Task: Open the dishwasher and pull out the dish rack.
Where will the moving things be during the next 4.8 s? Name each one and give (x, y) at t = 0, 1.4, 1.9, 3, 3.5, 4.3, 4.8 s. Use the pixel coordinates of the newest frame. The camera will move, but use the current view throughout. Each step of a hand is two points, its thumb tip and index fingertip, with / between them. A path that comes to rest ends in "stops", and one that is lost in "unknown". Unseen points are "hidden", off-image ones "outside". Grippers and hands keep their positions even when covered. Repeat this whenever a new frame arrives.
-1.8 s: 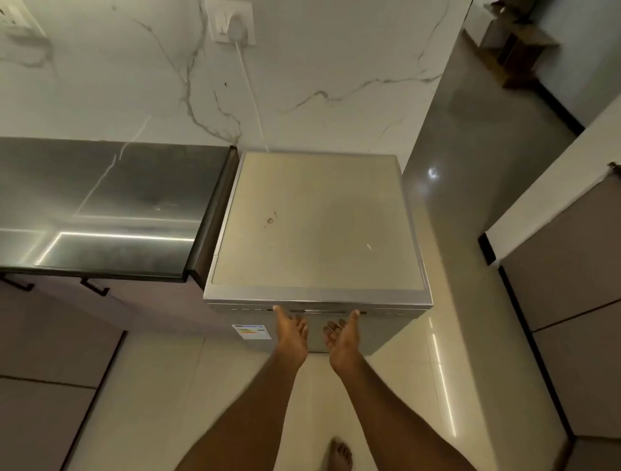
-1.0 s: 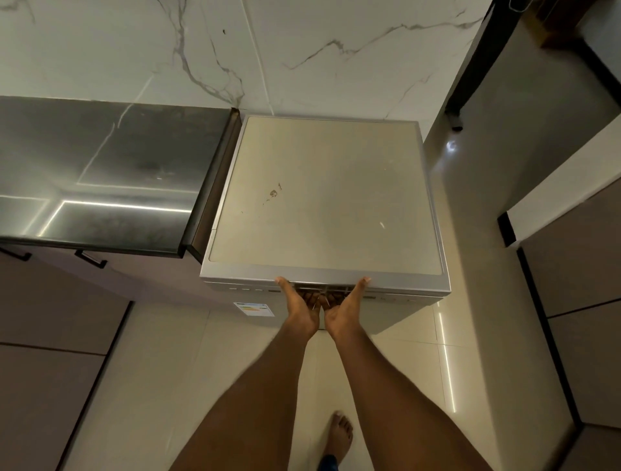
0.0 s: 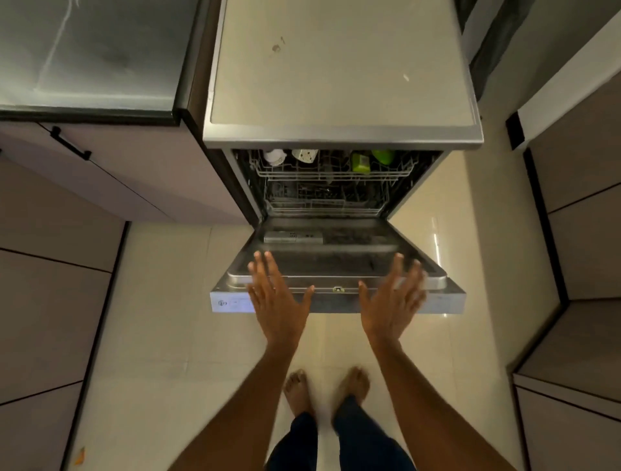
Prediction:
silver dishwasher door: (332, 262) (324, 290) (324, 289) (325, 301) stops
wire dish rack with plates: (325, 197) (325, 197) (325, 197) (325, 197) (324, 194) (325, 210) (326, 248)
left hand: (316, 284)/(266, 258) (299, 383)/(297, 356) (306, 377)/(299, 355) (308, 219)/(304, 196) (314, 226)/(314, 201) (311, 272)/(313, 247) (315, 306)/(314, 308)
right hand: (361, 281)/(397, 262) (336, 388)/(343, 353) (333, 379)/(340, 350) (332, 213)/(338, 195) (328, 221)/(331, 200) (329, 267)/(332, 249) (333, 310)/(330, 306)

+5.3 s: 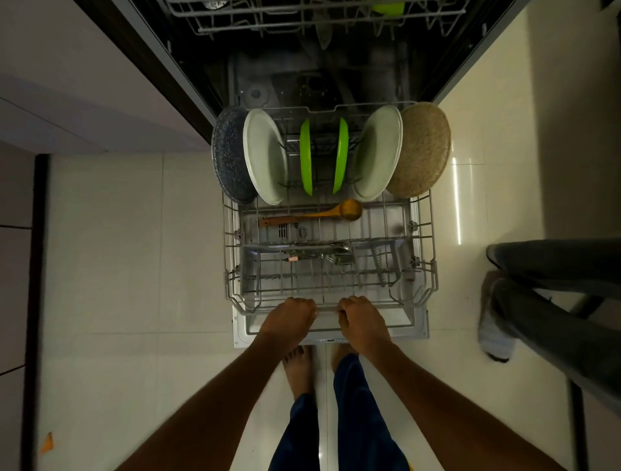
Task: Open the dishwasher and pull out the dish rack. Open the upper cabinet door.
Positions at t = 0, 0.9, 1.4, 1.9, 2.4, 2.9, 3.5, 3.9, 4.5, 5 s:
wire dish rack with cups and bowls: (320, 12) (320, 12) outside (320, 5) (325, 37) (328, 77) (331, 126) (332, 158) (334, 164) (335, 174)
left hand: (314, 309)/(312, 311) (250, 44)/(237, 4) (255, 7)/(236, 28) (271, 79)/(244, 99) (272, 128)/(240, 164) (276, 200)/(252, 224) (277, 281)/(253, 299) (279, 321)/(253, 333) (280, 325)/(256, 336) (272, 342)/(258, 337)
right hand: (343, 313)/(339, 313) (375, 18)/outside (366, 1)/(387, 24) (356, 85)/(401, 101) (354, 141)/(405, 153) (360, 208)/(401, 212) (361, 290)/(404, 286) (363, 327)/(402, 320) (365, 334)/(402, 326) (385, 332)/(399, 301)

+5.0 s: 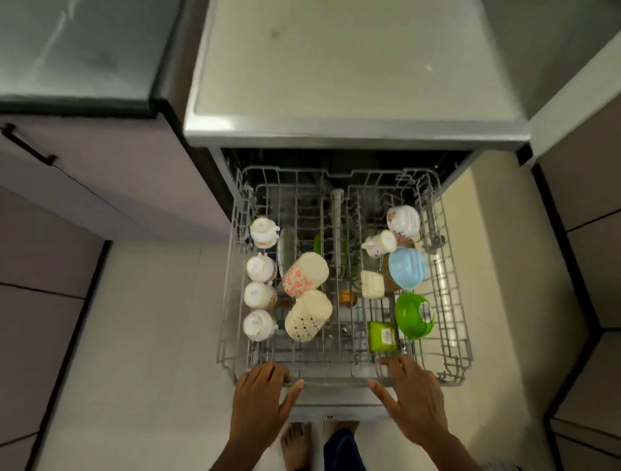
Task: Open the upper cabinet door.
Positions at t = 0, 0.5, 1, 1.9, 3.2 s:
left hand: (300, 384)/(288, 385) (169, 172)/(124, 101) unknown
right hand: (371, 381)/(381, 363) (453, 179)/(483, 133) unknown

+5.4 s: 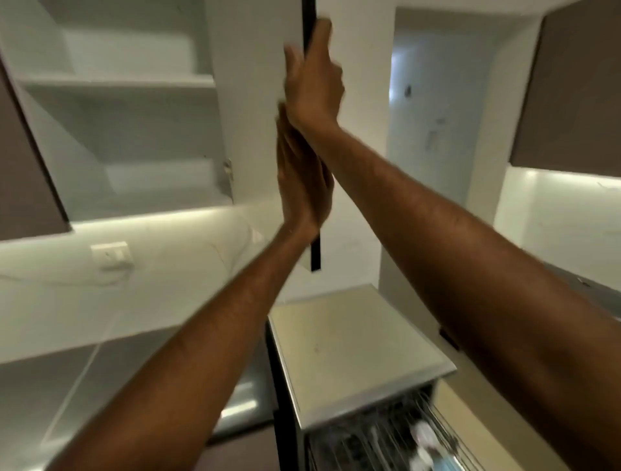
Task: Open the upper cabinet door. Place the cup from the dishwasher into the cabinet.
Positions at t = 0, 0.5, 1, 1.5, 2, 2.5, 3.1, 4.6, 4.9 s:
brown cabinet door with a drawing: hidden (271, 179) (261, 64) stops
red floral mug: hidden outside outside outside outside outside (290, 349) (33, 17) (55, 42)
cream lattice-patterned mug: hidden outside outside outside outside outside (337, 350) (87, 20) (101, 43)

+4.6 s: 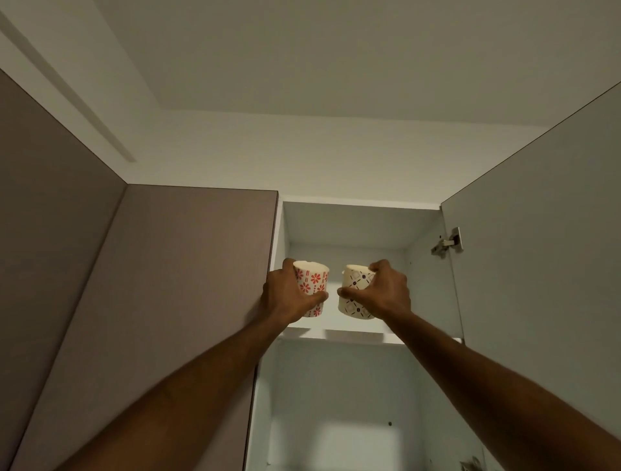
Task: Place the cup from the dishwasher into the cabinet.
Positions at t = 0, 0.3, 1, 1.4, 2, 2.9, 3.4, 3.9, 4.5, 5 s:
red floral mug: (310, 287) (306, 303) (301, 307) stops
cream lattice-patterned mug: (357, 290) (348, 305) (338, 310) stops
left hand: (328, 294)/(297, 268) (320, 303)/(291, 284) (312, 307)/(285, 282) (365, 332)/(340, 287) outside unknown
right hand: (339, 291)/(370, 271) (327, 302)/(358, 289) (321, 314)/(360, 289) (375, 330)/(396, 294) unknown

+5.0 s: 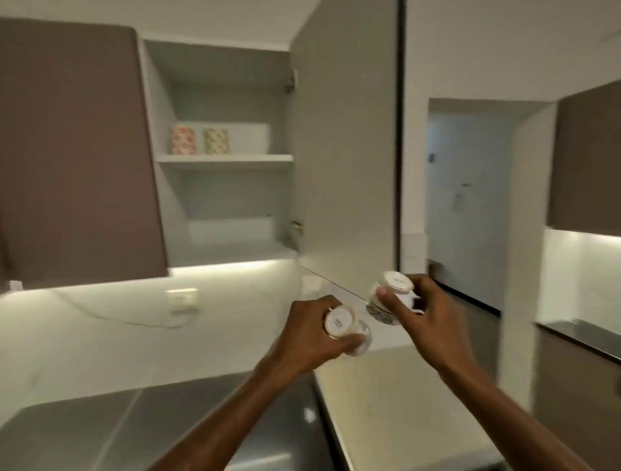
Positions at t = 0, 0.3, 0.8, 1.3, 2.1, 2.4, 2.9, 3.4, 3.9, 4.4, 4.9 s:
small white teacup: (392, 297) (255, 244) (214, 230) (213, 244) (217, 248) (217, 248) hidden hidden hidden hidden hidden
small white teacup: (347, 329) (211, 247) (193, 236) (188, 247) (191, 246) (191, 246) hidden hidden hidden hidden hidden
small white teacup: outside outside outside outside outside outside outside outside outside outside (509, 383)
small white teacup: outside outside outside outside outside outside outside outside outside outside (462, 383)
left hand: (356, 335)/(336, 314) (227, 257)/(218, 241) (202, 243)/(196, 228) (195, 250)/(193, 239) (258, 268)/(242, 231) (315, 368)/(301, 313) outside/(438, 461) outside outside outside (485, 408)/(464, 374)
right hand: (375, 289)/(385, 279) (253, 246)/(262, 237) (209, 227)/(220, 226) (207, 241)/(223, 241) (246, 249)/(260, 223) (303, 334)/(319, 299) outside/(474, 455) outside outside outside (483, 389)/(507, 374)

